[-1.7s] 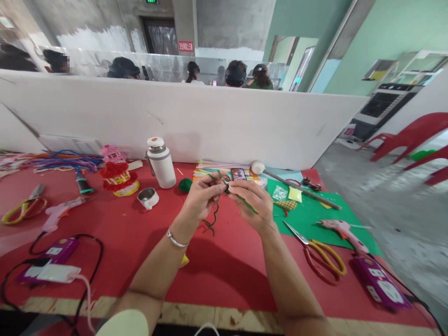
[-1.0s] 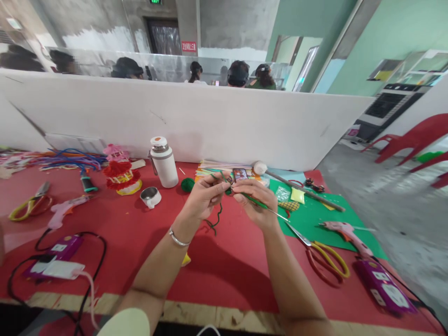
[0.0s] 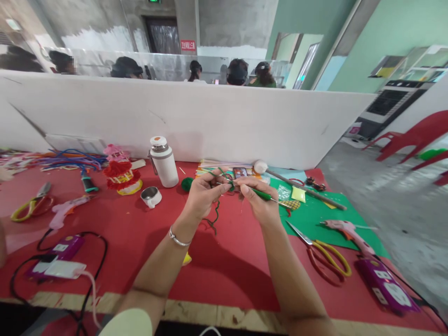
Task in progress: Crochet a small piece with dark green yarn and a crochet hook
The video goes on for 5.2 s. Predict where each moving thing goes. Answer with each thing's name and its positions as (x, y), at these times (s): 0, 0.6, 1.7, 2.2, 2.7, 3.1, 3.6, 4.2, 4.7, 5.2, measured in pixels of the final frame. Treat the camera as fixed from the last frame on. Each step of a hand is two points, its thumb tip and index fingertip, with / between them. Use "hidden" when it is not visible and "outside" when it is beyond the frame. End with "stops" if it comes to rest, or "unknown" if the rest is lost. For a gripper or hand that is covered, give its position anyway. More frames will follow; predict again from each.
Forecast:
small dark green crochet piece with working yarn: (230, 187) (228, 187) (232, 187) (235, 186) (235, 189) (233, 192) (233, 196) (236, 187) stops
left hand: (234, 188)/(228, 171) (234, 188)/(226, 181) (233, 191)/(228, 178) (236, 191)/(231, 172) (237, 189)/(229, 177) (235, 191)/(230, 174) (238, 195)/(231, 181) (234, 186)/(230, 175) stops
right hand: (241, 187)/(237, 184) (235, 193)/(233, 188) (241, 185)/(242, 182) (242, 184)/(241, 182) (239, 189)/(237, 188) (237, 193)/(236, 190) (237, 199)/(235, 196) (246, 187)/(243, 186) stops

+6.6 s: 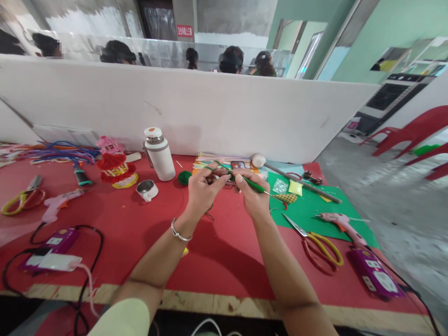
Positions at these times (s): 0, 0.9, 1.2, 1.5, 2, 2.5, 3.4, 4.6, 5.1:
small dark green crochet piece with working yarn: (231, 177) (231, 179) (229, 179) (227, 180) (226, 179) (225, 178) (218, 186) (227, 183) (226, 183)
left hand: (231, 177)/(226, 171) (229, 175)/(222, 159) (227, 176)/(223, 162) (226, 176)/(224, 164) (225, 176)/(223, 165) (224, 178)/(223, 162) (221, 183)/(224, 173) (231, 181)/(228, 174) (226, 178)/(221, 176)
right hand: (236, 176)/(233, 175) (242, 176)/(236, 175) (238, 180)/(235, 177) (238, 183)/(236, 178) (242, 179)/(235, 177) (240, 180)/(235, 178) (245, 181)/(237, 183) (229, 186)/(233, 185) (229, 187)/(230, 183)

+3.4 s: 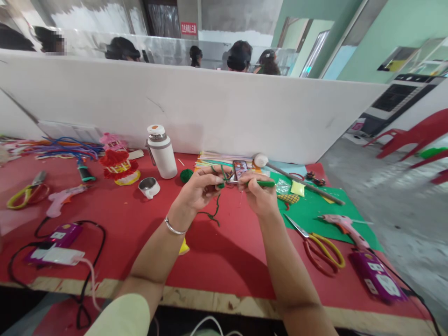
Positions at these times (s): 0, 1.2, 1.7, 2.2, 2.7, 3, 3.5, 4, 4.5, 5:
green-handled crochet hook: (262, 183) (257, 189) (254, 189) (254, 188) (257, 187) (260, 186) (264, 186) (259, 190) (261, 186) (257, 186)
small dark green crochet piece with working yarn: (221, 185) (230, 181) (230, 181) (229, 179) (231, 179) (233, 178) stops
left hand: (224, 181)/(227, 172) (234, 179)/(231, 173) (229, 176)/(224, 175) (230, 175)/(224, 174) (232, 175)/(226, 175) (231, 174)/(231, 173) (235, 172)/(232, 167) (235, 178)/(229, 167) (233, 179)/(231, 174) (230, 175)/(231, 164)
right hand: (249, 180)/(240, 181) (232, 185)/(236, 184) (232, 186)/(233, 181) (227, 187)/(233, 170) (237, 179)/(235, 184) (241, 176)/(233, 180) (246, 174)/(238, 181) (240, 177)/(237, 176) (242, 176)/(238, 172) (240, 174)/(236, 171)

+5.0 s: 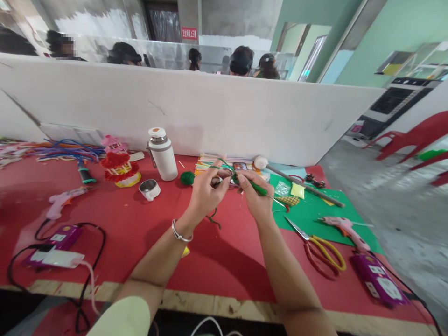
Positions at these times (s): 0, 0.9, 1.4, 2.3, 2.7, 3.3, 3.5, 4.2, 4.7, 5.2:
green-handled crochet hook: (257, 189) (260, 187) (265, 188) (267, 190) stops
small dark green crochet piece with working yarn: (235, 179) (233, 187) (237, 190) (237, 193) (235, 191) (234, 191) (233, 190) (231, 187) stops
left hand: (230, 178)/(231, 167) (231, 172)/(228, 178) (235, 189)/(233, 182) (232, 190)/(231, 189) (230, 188)/(229, 187) (228, 186)/(228, 187) (228, 185)/(228, 186) stops
right hand: (240, 176)/(236, 174) (245, 183)/(238, 182) (249, 184)/(243, 184) (246, 187)/(242, 188) (247, 186)/(243, 186) (246, 187)/(241, 188) (245, 186)/(240, 188) stops

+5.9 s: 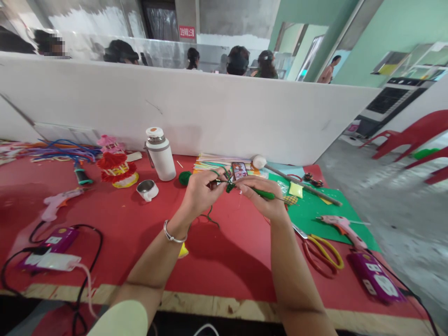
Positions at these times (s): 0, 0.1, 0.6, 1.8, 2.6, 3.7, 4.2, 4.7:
green-handled crochet hook: (262, 193) (261, 193) (259, 194) (245, 194) (244, 202) (258, 194) (256, 189) (255, 189)
small dark green crochet piece with working yarn: (230, 187) (229, 187) (228, 185) (224, 179) (227, 180) (228, 186) (230, 181) (232, 181)
left hand: (223, 183)/(226, 183) (222, 183)/(226, 181) (221, 182)/(225, 181) (217, 175)/(222, 177) (228, 176)/(223, 169) (222, 185)/(221, 177) (230, 181)/(227, 172) (233, 182)/(228, 172)
right hand: (240, 187)/(235, 190) (240, 187)/(234, 189) (239, 186)/(233, 188) (231, 184)/(226, 182) (229, 187)/(226, 182) (240, 191)/(234, 192) (241, 186)/(234, 181) (240, 186)/(234, 179)

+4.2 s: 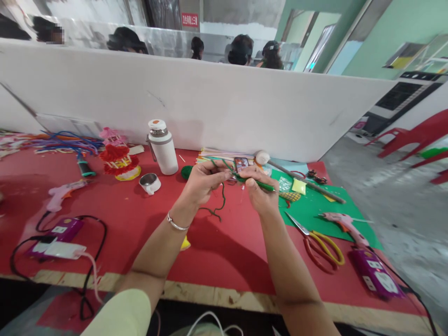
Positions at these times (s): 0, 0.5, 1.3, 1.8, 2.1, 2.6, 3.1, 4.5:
right hand: (246, 181)/(238, 175) (245, 180)/(239, 173) (244, 172)/(238, 168) (246, 171)/(239, 167) stops

